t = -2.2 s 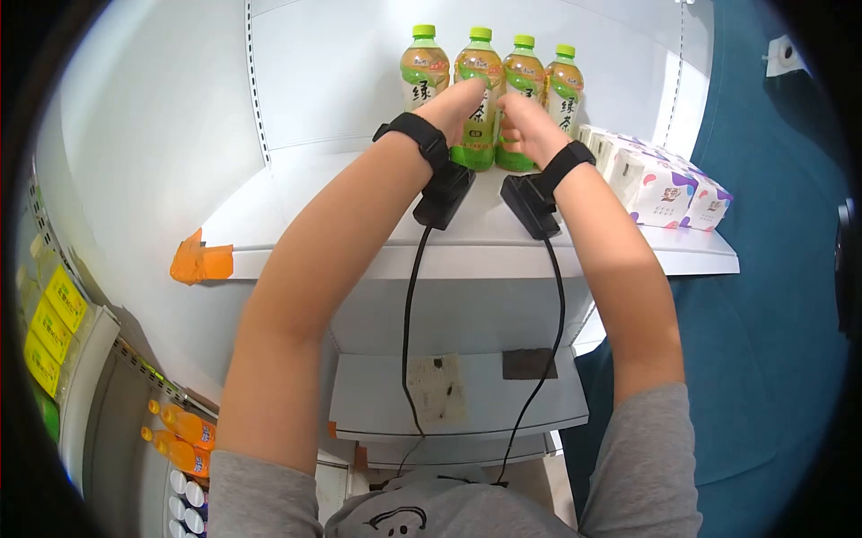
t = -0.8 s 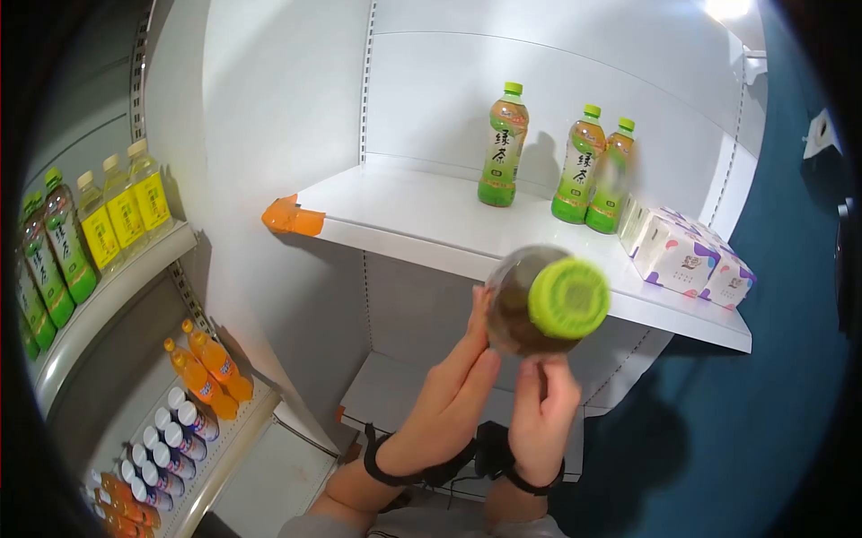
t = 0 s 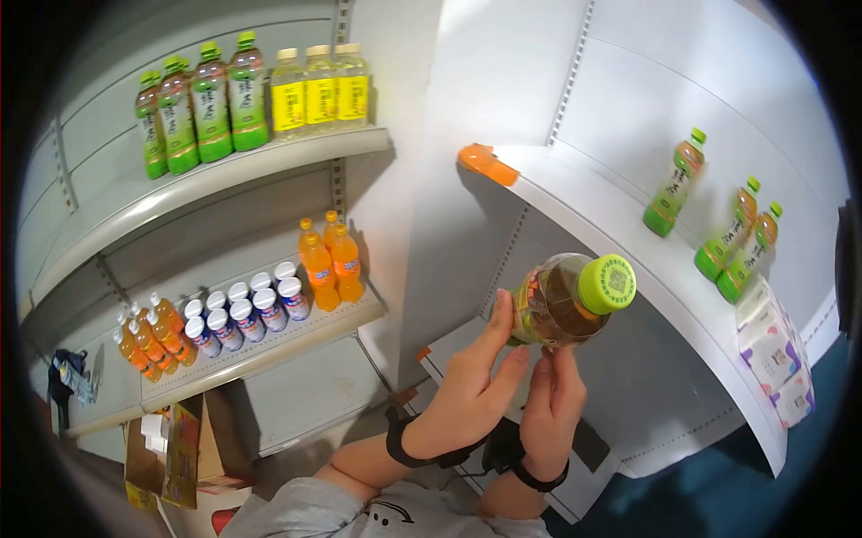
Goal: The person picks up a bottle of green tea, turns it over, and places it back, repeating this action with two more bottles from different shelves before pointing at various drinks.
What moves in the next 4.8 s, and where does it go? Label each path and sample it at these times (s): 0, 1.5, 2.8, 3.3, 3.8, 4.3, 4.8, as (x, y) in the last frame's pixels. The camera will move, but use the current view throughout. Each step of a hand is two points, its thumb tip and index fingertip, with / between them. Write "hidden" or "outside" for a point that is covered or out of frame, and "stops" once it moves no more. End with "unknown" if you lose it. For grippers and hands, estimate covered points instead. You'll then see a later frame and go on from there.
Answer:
green tea bottle: (559, 301) (144, 112) (145, 128) stops
left hand: (520, 355)/(505, 299) (116, 146)/(124, 142) (122, 152)/(133, 149) (126, 150)/(135, 149) (108, 256)/(120, 247) (163, 248)/(175, 262) (287, 272)/(309, 293)
right hand: (544, 362)/(545, 332) (138, 150)/(138, 139) (137, 164)/(149, 152) (136, 162)/(151, 150) (174, 220)/(180, 198) (213, 253)/(211, 245) (351, 296)/(346, 283)

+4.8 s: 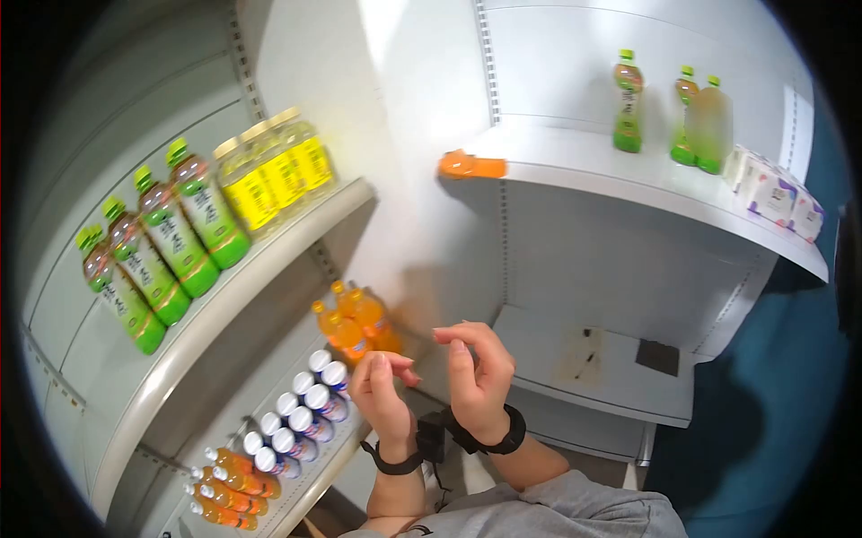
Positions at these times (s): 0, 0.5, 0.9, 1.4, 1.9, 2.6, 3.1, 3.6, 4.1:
green tea bottle: (628, 104) (628, 104) (628, 104) (628, 104) (628, 101) (662, 113) (583, 212) (382, 276) (136, 382)
left hand: (375, 359)/(405, 366) (626, 305)/(635, 317) (633, 221)/(639, 215) (616, 68)/(611, 91) (625, 69)/(627, 97) (681, 138)/(655, 130) (661, 309)/(582, 257) (464, 417)/(366, 351) (169, 498)/(139, 444)
right hand: (460, 343)/(446, 335) (669, 300)/(658, 296) (706, 236)/(699, 215) (652, 88)/(647, 93) (637, 101)/(633, 99) (694, 180)/(690, 135) (627, 315)/(626, 241) (468, 398)/(425, 311) (213, 484)/(156, 419)

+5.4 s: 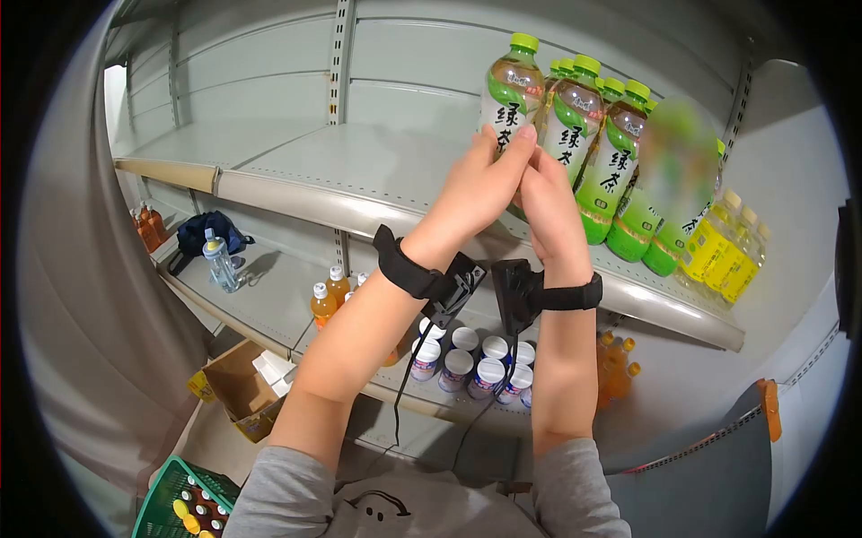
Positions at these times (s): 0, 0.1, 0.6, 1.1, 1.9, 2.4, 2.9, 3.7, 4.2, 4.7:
left hand: (526, 134)/(498, 146) (520, 132)/(507, 149) (514, 110)/(517, 144) (523, 107)/(519, 140) (514, 85)/(517, 124) (510, 86)/(514, 120) (495, 32)/(489, 61) (360, 345)/(362, 295) (454, 398)/(477, 362) (608, 519)/(631, 498)
right hand: (511, 159)/(506, 140) (514, 161)/(511, 141) (503, 163)/(494, 163) (499, 146)/(484, 152) (487, 114)/(479, 121) (486, 109)/(477, 117) (487, 74)/(483, 85) (344, 331)/(364, 290) (454, 377)/(469, 348) (593, 500)/(611, 467)

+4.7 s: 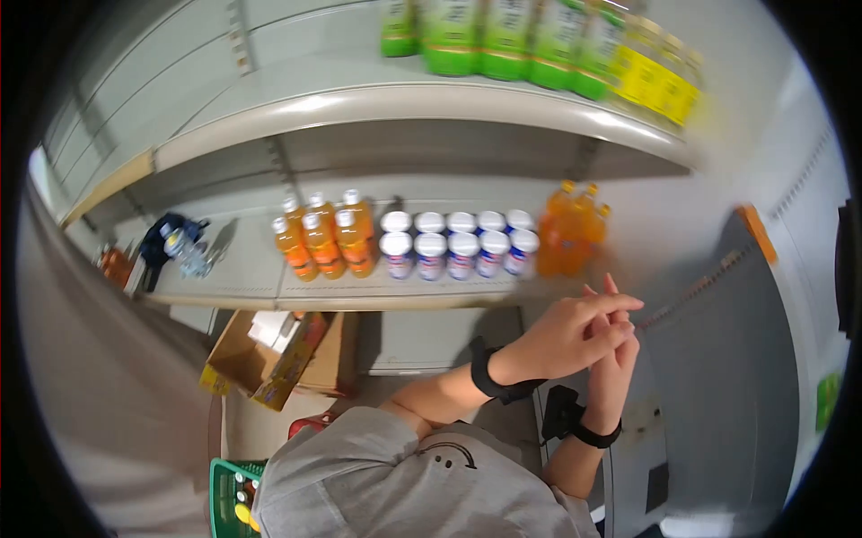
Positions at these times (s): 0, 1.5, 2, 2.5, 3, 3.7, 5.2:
green tea bottle: hidden hidden hidden hidden (803, 382) (667, 322) outside

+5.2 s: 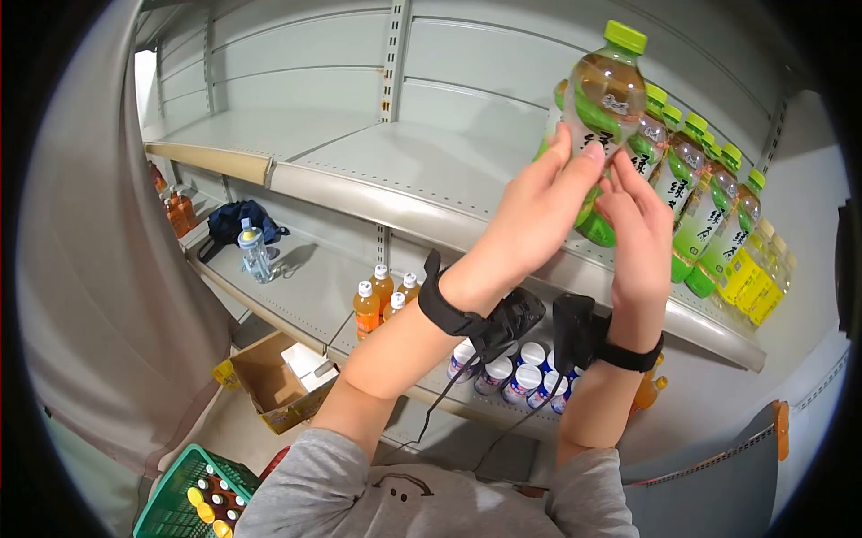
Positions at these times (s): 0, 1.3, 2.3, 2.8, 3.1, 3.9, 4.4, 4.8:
green tea bottle: (598, 124) (581, 139) (577, 132) (575, 128) (573, 128) (569, 145) stops
left hand: (597, 153)/(571, 135) (594, 170)/(589, 185) (606, 142)/(598, 169) (600, 133)/(595, 163) (597, 129)/(593, 158) (472, 342)/(489, 299) (454, 373)/(488, 311) (544, 481)/(590, 465)
right hand: (611, 187)/(616, 149) (583, 186)/(567, 178) (564, 162)/(555, 161) (562, 160)/(551, 163) (567, 163)/(550, 165) (522, 346)/(541, 317) (466, 351)/(495, 312) (540, 440)/(567, 411)

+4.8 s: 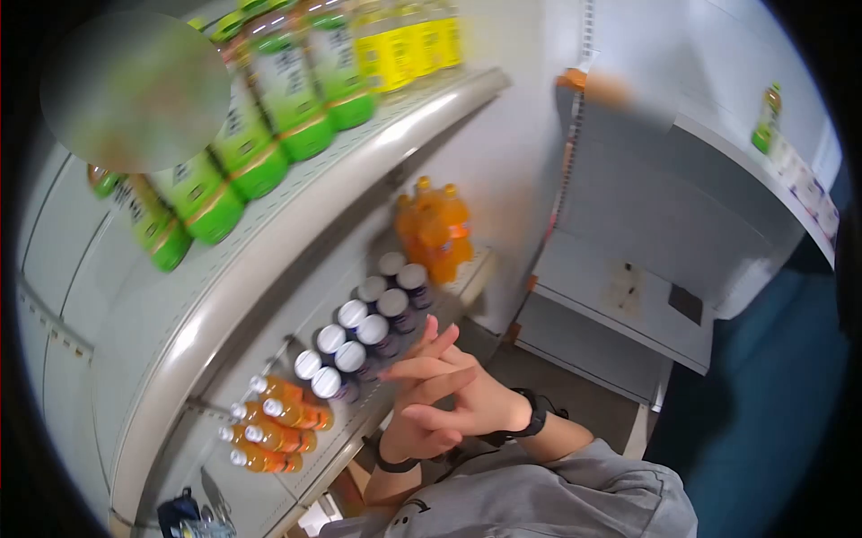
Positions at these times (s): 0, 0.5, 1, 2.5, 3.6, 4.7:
green tea bottle: (766, 120) (766, 120) (766, 120) (766, 120) (775, 100) (726, 128)
left hand: (461, 440)/(472, 372) (702, 301)/(693, 287) (727, 277)/(726, 269) (801, 115)/(784, 101) (783, 86)/(774, 89) (761, 186)/(742, 135)
right hand: (411, 416)/(390, 369) (671, 297)/(669, 292) (709, 261)/(706, 262) (804, 109)/(798, 107) (790, 103)/(785, 98) (761, 170)/(748, 134)

